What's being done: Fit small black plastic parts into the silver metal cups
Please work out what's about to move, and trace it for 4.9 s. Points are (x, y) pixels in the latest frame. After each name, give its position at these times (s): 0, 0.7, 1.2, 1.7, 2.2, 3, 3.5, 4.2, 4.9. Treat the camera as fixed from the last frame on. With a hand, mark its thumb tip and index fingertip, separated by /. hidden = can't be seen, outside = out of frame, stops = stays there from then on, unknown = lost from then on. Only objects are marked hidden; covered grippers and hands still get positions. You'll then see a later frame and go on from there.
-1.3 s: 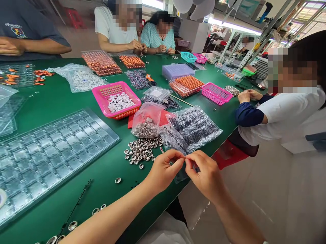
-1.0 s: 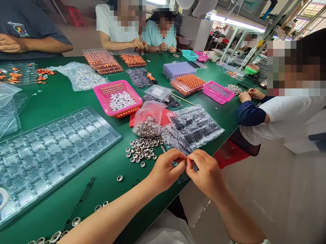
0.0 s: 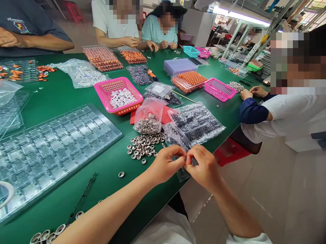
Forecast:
clear plastic sheet with strips of black parts: (180, 144) (179, 144) (180, 145) (180, 147) (180, 147) (187, 151) (185, 155) (191, 154) (64, 153)
left hand: (184, 158)/(187, 161) (183, 156)/(186, 160) (184, 156)/(187, 158) (188, 159)/(189, 161) (187, 157)/(187, 164) (194, 163)/(190, 162) (187, 147)/(182, 155) (162, 125)/(146, 92) unknown
right hand: (192, 156)/(190, 162) (192, 153)/(190, 160) (192, 157)/(188, 155) (192, 158)/(191, 161) (193, 157)/(192, 163) (202, 150)/(202, 153) (191, 172)/(193, 153) (217, 156)/(206, 143) (175, 154)/(176, 148)

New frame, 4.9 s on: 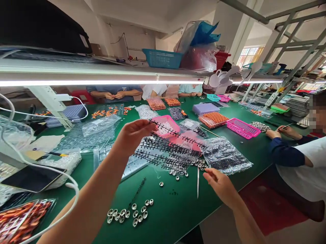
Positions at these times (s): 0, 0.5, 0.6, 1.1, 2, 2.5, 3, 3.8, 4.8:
clear plastic sheet with strips of black parts: (171, 148) (165, 147) (166, 148) (177, 148) (205, 161) (208, 163) (213, 163) (221, 173) (225, 176)
metal tweezers: (198, 183) (199, 177) (201, 179) (208, 176) (241, 161) (242, 167) (238, 176) (267, 158) (251, 144)
left hand: (157, 125)/(155, 127) (152, 125)/(150, 127) (153, 125)/(150, 127) (166, 127)/(164, 125) (205, 139)/(205, 136) (206, 141)/(209, 139) (210, 148)/(217, 144) (215, 143)/(212, 136) (226, 149)/(228, 152)
right hand: (205, 173)/(204, 170) (203, 185)/(201, 176) (206, 187)/(203, 179) (210, 192)/(213, 193) (220, 157)/(219, 148) (219, 158)/(217, 151) (216, 163)/(216, 151) (232, 150)/(229, 145) (228, 147)/(228, 151)

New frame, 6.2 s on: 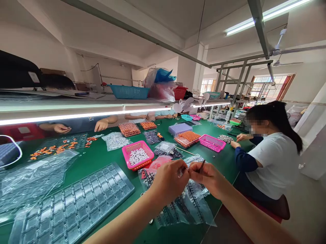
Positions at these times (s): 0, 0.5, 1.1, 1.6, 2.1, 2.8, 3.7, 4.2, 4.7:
clear plastic sheet with strips of black parts: (181, 199) (183, 198) (185, 199) (183, 201) (179, 204) (187, 179) (172, 176) (175, 177) (178, 180)
metal tweezers: (200, 169) (203, 184) (206, 177) (197, 183) (200, 177) hidden hidden hidden hidden
left hand: (185, 172)/(186, 175) (184, 167)/(186, 169) (186, 168)/(188, 173) (190, 182)/(187, 183) (191, 170)/(184, 186) (185, 153)/(182, 163) (180, 154)/(180, 153) (180, 157)/(181, 160) (186, 159)/(186, 162)
right hand: (190, 173)/(193, 179) (195, 176)/(195, 183) (191, 182)/(191, 163) (193, 180)/(190, 184) (196, 171)/(195, 175) (189, 147)/(187, 149) (183, 147)/(182, 151) (183, 155)/(182, 156) (185, 157)/(186, 158)

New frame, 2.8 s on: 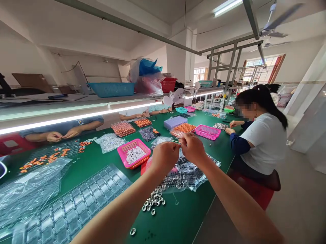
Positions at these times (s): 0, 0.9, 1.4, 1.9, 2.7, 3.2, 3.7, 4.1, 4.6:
clear plastic sheet with strips of black parts: (182, 169) (168, 169) (170, 170) (173, 172) (174, 169) (171, 163) (171, 164) (173, 174) (170, 174)
left hand: (178, 145)/(177, 155) (174, 147)/(174, 145) (174, 150)/(175, 152) (179, 151)/(180, 154) (180, 146)/(181, 152) (178, 142)/(179, 146) (176, 142)/(178, 147) (177, 156)/(178, 153) (175, 159)/(177, 157)
right hand: (183, 139)/(181, 141) (176, 140)/(176, 143) (176, 148)/(175, 148) (179, 149)/(179, 149) (184, 143)/(182, 145) (181, 137)/(180, 139) (180, 138)/(177, 139) (182, 149)/(179, 152) (185, 174)/(177, 157)

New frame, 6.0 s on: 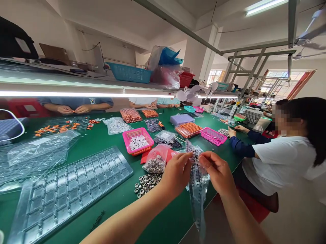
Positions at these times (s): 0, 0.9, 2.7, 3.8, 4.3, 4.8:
clear plastic sheet with strips of black parts: (197, 182) (175, 186) (176, 195) (177, 178) (179, 178) (181, 183)
metal tweezers: hidden (195, 176) (193, 182) (198, 153) (198, 156) (199, 158)
left hand: (192, 161)/(195, 157) (182, 167)/(183, 170) (180, 166)/(179, 173) (175, 162)/(175, 164) (176, 162)/(175, 166) unknown
right hand: (201, 157)/(198, 161) (181, 168)/(177, 161) (185, 167)/(183, 169) (186, 155)/(188, 156) (188, 158)/(189, 162) (183, 156)/(196, 162)

